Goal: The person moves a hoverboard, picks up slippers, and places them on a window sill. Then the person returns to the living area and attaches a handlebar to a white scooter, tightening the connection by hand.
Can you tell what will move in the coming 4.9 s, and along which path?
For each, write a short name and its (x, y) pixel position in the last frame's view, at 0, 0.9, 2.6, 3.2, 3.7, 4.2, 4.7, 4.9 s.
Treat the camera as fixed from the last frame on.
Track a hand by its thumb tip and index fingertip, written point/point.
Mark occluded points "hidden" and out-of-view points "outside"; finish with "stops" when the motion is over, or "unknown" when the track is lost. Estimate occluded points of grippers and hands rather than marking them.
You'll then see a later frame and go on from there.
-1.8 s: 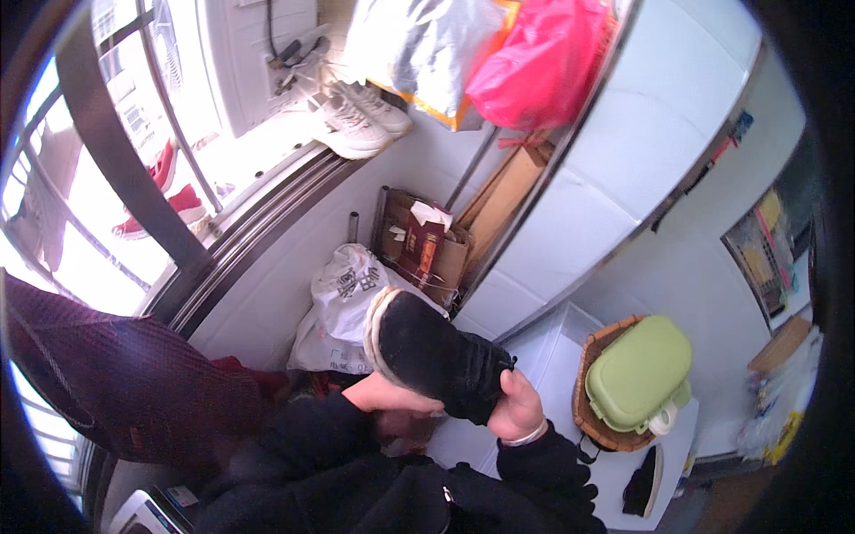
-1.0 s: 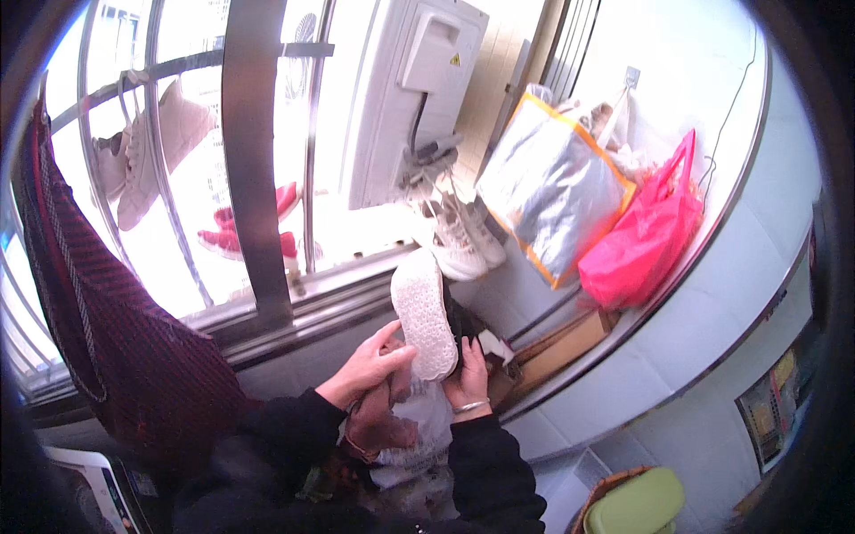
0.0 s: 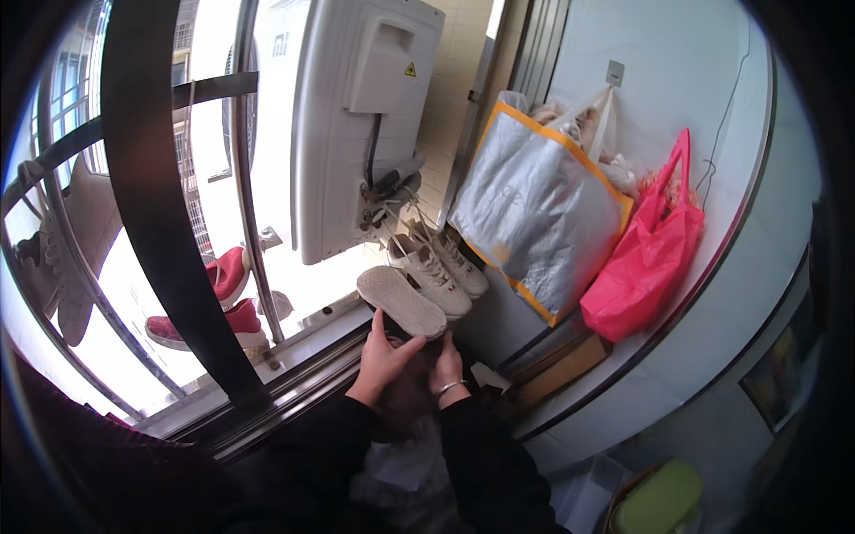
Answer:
black shoe with white sole: outside outside (571, 496) (354, 335) (364, 328) stops
brown cloth: (405, 394) outside outside (368, 432) (363, 372) (372, 370) (348, 373) (351, 375)
left hand: (421, 343)/(378, 312) (524, 512)/(535, 487) (522, 529)/(519, 483) (370, 378)/(342, 340) (387, 376)/(358, 330) (391, 375)/(377, 337) (367, 369)/(347, 365) (367, 370)/(351, 366)
right hand: (448, 331)/(430, 330) outside/(609, 526) outside/(618, 533) (374, 377)/(392, 355) (430, 358)/(439, 327) (427, 345)/(435, 314) (411, 265)/(418, 251) (400, 267)/(418, 263)

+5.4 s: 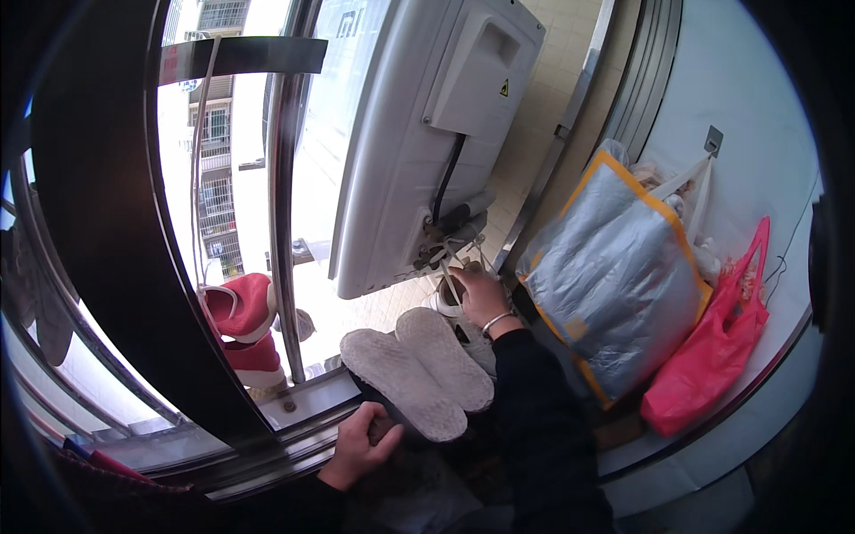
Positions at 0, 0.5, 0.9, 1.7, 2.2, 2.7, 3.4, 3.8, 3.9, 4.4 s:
brown cloth: (381, 431) (379, 433) (378, 434) (373, 427) (377, 440) (278, 483) (312, 470) (349, 490) (354, 488) (357, 461)
sliding window with dark metal frame: (107, 240) (107, 240) (107, 240) (107, 240) (107, 240) (164, 253) (244, 235) (323, 237) (342, 234) (373, 226)
left hand: (400, 429)/(384, 419) (400, 433)/(385, 422) (400, 432)/(384, 421) (394, 425)/(376, 394) (390, 432)/(370, 402) (279, 460)/(214, 426) (319, 454)/(252, 417) (350, 447)/(294, 397) (354, 445)/(304, 392) (370, 440)/(330, 385)
right hand: (460, 285)/(451, 274) (445, 280)/(452, 282) (448, 279)/(452, 279) (485, 318)/(484, 316) (478, 438)/(481, 431) (347, 487)/(349, 471) (389, 471)/(397, 449) (407, 472)/(421, 449) (412, 471)/(426, 448) (420, 465)/(437, 442)

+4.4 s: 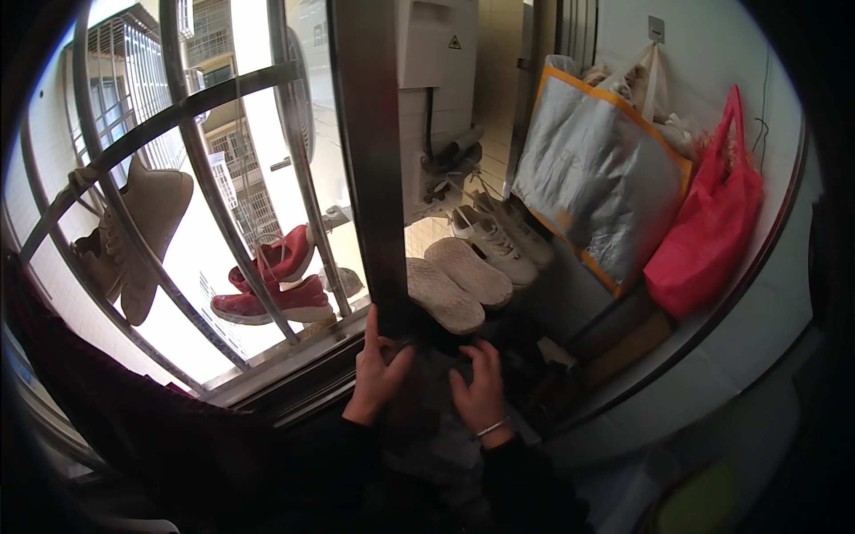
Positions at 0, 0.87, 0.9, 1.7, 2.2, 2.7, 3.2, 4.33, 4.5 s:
brown cloth: (398, 374) hidden hidden hidden (469, 486) outside outside hidden hidden
sliding window with dark metal frame: (370, 167) (358, 133) (358, 133) (358, 133) hidden hidden hidden hidden hidden
left hand: (407, 353)/(368, 307) (459, 344)/(453, 297) (459, 344)/(453, 298) (462, 349)/(444, 298) (501, 419)/(508, 419) outside outside outside outside
right hand: (455, 373)/(467, 349) (483, 306)/(483, 282) (483, 306)/(484, 281) (504, 318)/(531, 282) (481, 480)/(492, 451) outside outside unknown

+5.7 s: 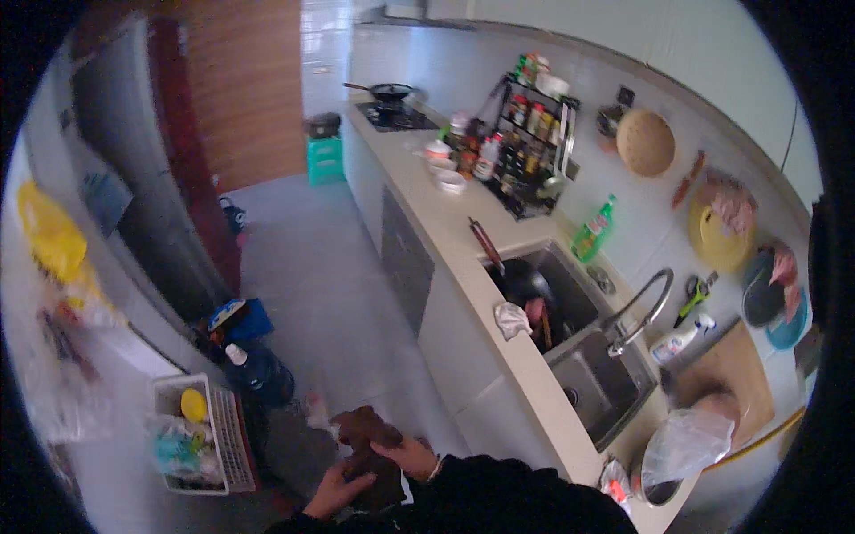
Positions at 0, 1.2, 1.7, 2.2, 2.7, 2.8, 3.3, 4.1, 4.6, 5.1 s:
brown cloth: (370, 454) (305, 196) (303, 127) (269, 129) (264, 114) (266, 111) (249, 114) (225, 114) (198, 117) (165, 133)
left hand: (369, 476)/(363, 460) (304, 239)/(312, 238) (288, 168)/(281, 170) (273, 161)/(277, 163) (256, 146)/(259, 145) (255, 142)/(258, 142) (242, 135)/(242, 134) (228, 130)/(229, 135) (201, 134)/(199, 138) (175, 142)/(173, 148)
right hand: (370, 446)/(366, 433) (319, 250)/(319, 255) (312, 168)/(302, 173) (279, 164)/(281, 160) (276, 137)/(276, 137) (279, 128)/(276, 131) (258, 135)/(255, 139) (233, 125)/(232, 129) (204, 132)/(201, 135) (176, 145)/(172, 146)

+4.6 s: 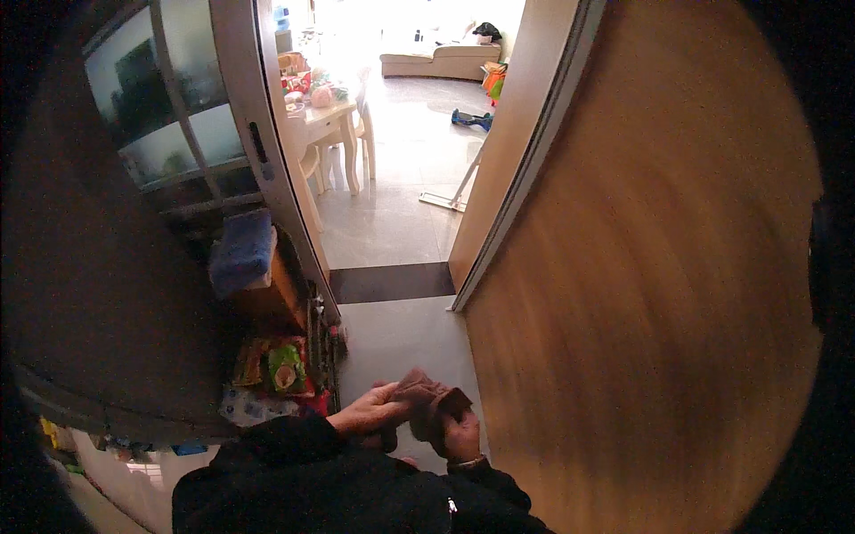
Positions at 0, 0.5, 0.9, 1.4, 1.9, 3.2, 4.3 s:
brown cloth: (427, 406) (431, 252) (419, 196) (392, 149) (404, 117) (374, 76) (377, 75)
left hand: (410, 406)/(421, 390) (431, 275)/(436, 266) (427, 214)/(426, 210) (398, 163)/(396, 163) (404, 129)/(405, 131) (366, 88)/(366, 88) (446, 113)/(452, 116)
right hand: (436, 409)/(432, 396) (424, 284)/(431, 264) (424, 219)/(420, 205) (396, 163)/(400, 153) (404, 133)/(411, 131) (363, 93)/(363, 90) (439, 119)/(440, 121)

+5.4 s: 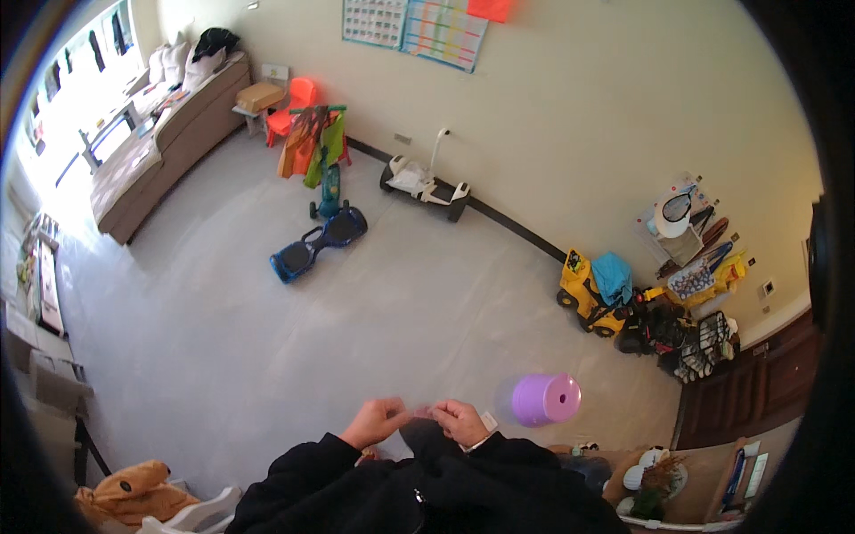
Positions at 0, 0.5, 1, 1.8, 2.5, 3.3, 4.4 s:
left hand: (407, 415)/(402, 421) (429, 302)/(427, 308) (428, 213)/(430, 220) (420, 149)/(425, 155) (439, 165)/(447, 175) (442, 153)/(439, 158) (441, 161)/(447, 163)
right hand: (434, 413)/(430, 415) (448, 300)/(448, 312) (451, 233)/(448, 230) (445, 159)/(446, 162) (443, 161)/(444, 166) (443, 145)/(444, 147) (469, 145)/(468, 147)

